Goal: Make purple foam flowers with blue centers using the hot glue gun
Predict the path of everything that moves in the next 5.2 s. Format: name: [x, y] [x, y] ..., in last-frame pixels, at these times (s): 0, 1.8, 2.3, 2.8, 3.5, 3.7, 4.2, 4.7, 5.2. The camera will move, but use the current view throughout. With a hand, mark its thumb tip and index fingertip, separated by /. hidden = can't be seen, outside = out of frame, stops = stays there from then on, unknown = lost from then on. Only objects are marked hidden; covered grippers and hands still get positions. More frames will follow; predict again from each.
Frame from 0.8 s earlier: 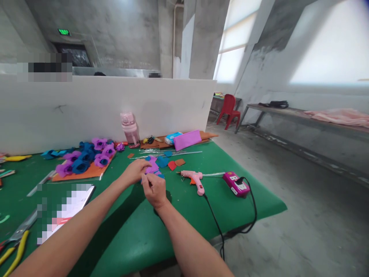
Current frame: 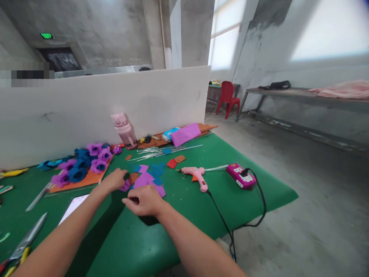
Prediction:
thin wire stem: hidden hidden hidden [149, 169] [126, 183] [96, 177] hidden hidden hidden
left hand: [122, 177]/[129, 173] [162, 170]/[164, 172] [170, 170]/[168, 170] [146, 170]/[145, 172] [125, 181]/[129, 183] [99, 172]/[104, 172] [130, 180]/[131, 181] [122, 180]/[125, 179] [142, 186]/[145, 186]
right hand: [126, 201]/[135, 204] [133, 190]/[137, 197] [142, 179]/[145, 188] [153, 169]/[146, 173] [126, 196]/[126, 206] [121, 208]/[125, 218] [160, 166]/[159, 171] [162, 180]/[160, 180] [160, 177]/[161, 178]

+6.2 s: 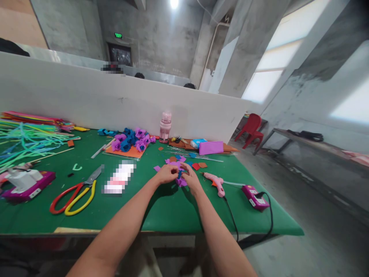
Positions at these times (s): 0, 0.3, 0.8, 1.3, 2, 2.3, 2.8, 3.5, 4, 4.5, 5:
pink hot glue gun: [216, 182] [216, 182] [216, 182] [216, 182] [216, 182] [216, 180] [219, 189] [197, 193] [193, 192] stops
blue foam petal: [180, 175] [181, 175] [183, 177] [182, 179] [182, 188] [181, 189] [180, 190] [178, 194] stops
left hand: [176, 175]/[177, 177] [177, 177]/[177, 179] [181, 176]/[180, 176] [181, 177]/[180, 178] [178, 185]/[176, 185] [179, 187]/[175, 186] [178, 188]/[177, 188] [175, 190]/[176, 190] stops
right hand: [182, 174]/[179, 166] [181, 178]/[180, 178] [182, 178]/[184, 179] [180, 181]/[182, 182] [227, 185]/[227, 187] [217, 182]/[220, 189] [224, 187]/[215, 191] [200, 201]/[198, 205] [196, 200]/[195, 204] stops

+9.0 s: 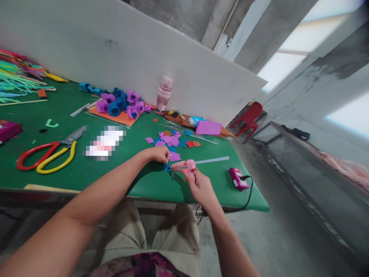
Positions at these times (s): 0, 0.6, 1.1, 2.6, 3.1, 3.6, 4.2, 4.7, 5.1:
pink hot glue gun: [186, 167] [182, 167] [186, 166] [207, 161] stops
blue foam petal: [167, 166] [166, 167] [167, 166] [172, 150] [170, 152] [176, 134] [180, 133] stops
left hand: [165, 163]/[166, 164] [165, 163]/[166, 164] [165, 162]/[166, 164] [173, 149]/[169, 149] [168, 149]/[168, 150] [164, 126]/[168, 124] [172, 141]/[170, 144] [173, 143]/[172, 144] [173, 144]/[172, 145]
right hand: [188, 174]/[187, 178] [184, 174]/[184, 178] [188, 174]/[188, 178] [210, 158]/[213, 162] [172, 151]/[170, 152] [179, 134]/[179, 135] [182, 133]/[183, 135] stops

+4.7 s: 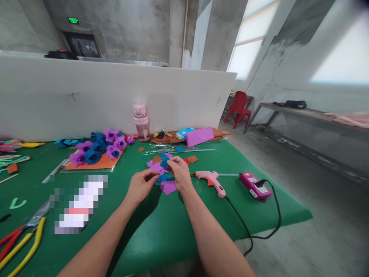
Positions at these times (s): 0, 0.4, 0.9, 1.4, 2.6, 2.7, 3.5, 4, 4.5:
blue foam petal: [164, 162] [164, 162] [164, 164] [164, 165] [159, 159] [161, 159] [152, 167] stops
thin wire stem: hidden [155, 189] [154, 193] [154, 194] [159, 186] [156, 180] [156, 189] stops
left hand: [161, 177]/[161, 177] [161, 177]/[161, 178] [164, 177]/[161, 179] [164, 178]/[162, 180] [161, 174]/[160, 176] [159, 172]/[158, 173] [152, 170]/[152, 171] [150, 169]/[151, 165] [152, 170]/[152, 168]
right hand: [167, 161]/[170, 162] [167, 161]/[170, 161] [166, 161]/[166, 161] [165, 161]/[165, 162] [156, 168]/[158, 165] [158, 168]/[159, 165] [151, 177]/[153, 174] stops

